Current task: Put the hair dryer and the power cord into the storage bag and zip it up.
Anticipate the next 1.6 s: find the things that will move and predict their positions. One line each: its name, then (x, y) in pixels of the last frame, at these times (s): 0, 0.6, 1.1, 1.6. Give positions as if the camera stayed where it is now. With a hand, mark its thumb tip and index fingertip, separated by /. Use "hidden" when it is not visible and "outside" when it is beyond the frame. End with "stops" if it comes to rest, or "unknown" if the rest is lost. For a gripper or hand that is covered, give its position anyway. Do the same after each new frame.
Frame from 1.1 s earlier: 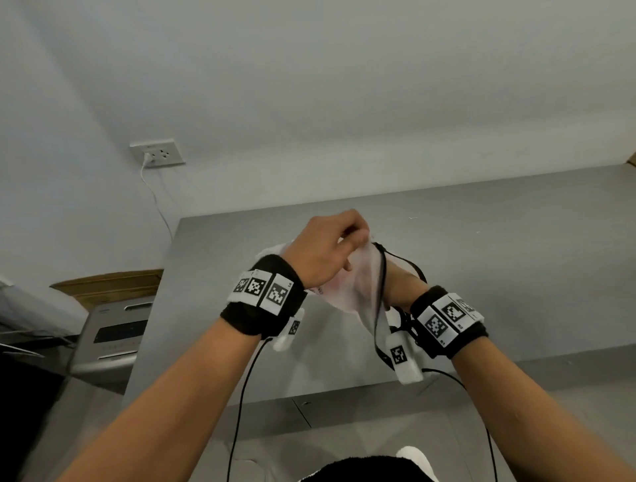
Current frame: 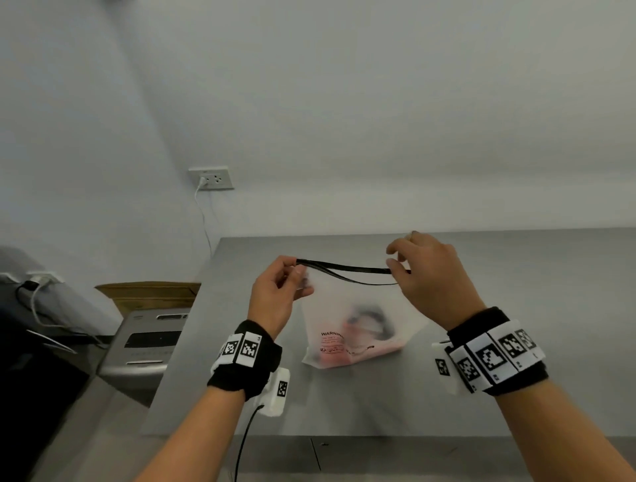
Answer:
translucent storage bag with black zipper: (353, 313) (332, 328) (349, 313) (321, 309)
left hand: (300, 268)/(304, 268) (290, 268)/(298, 273) (282, 257)/(292, 261) (280, 261)/(288, 256)
right hand: (392, 260)/(389, 258) (313, 271)/(318, 271) (423, 296)/(430, 300) (342, 300)/(335, 300)

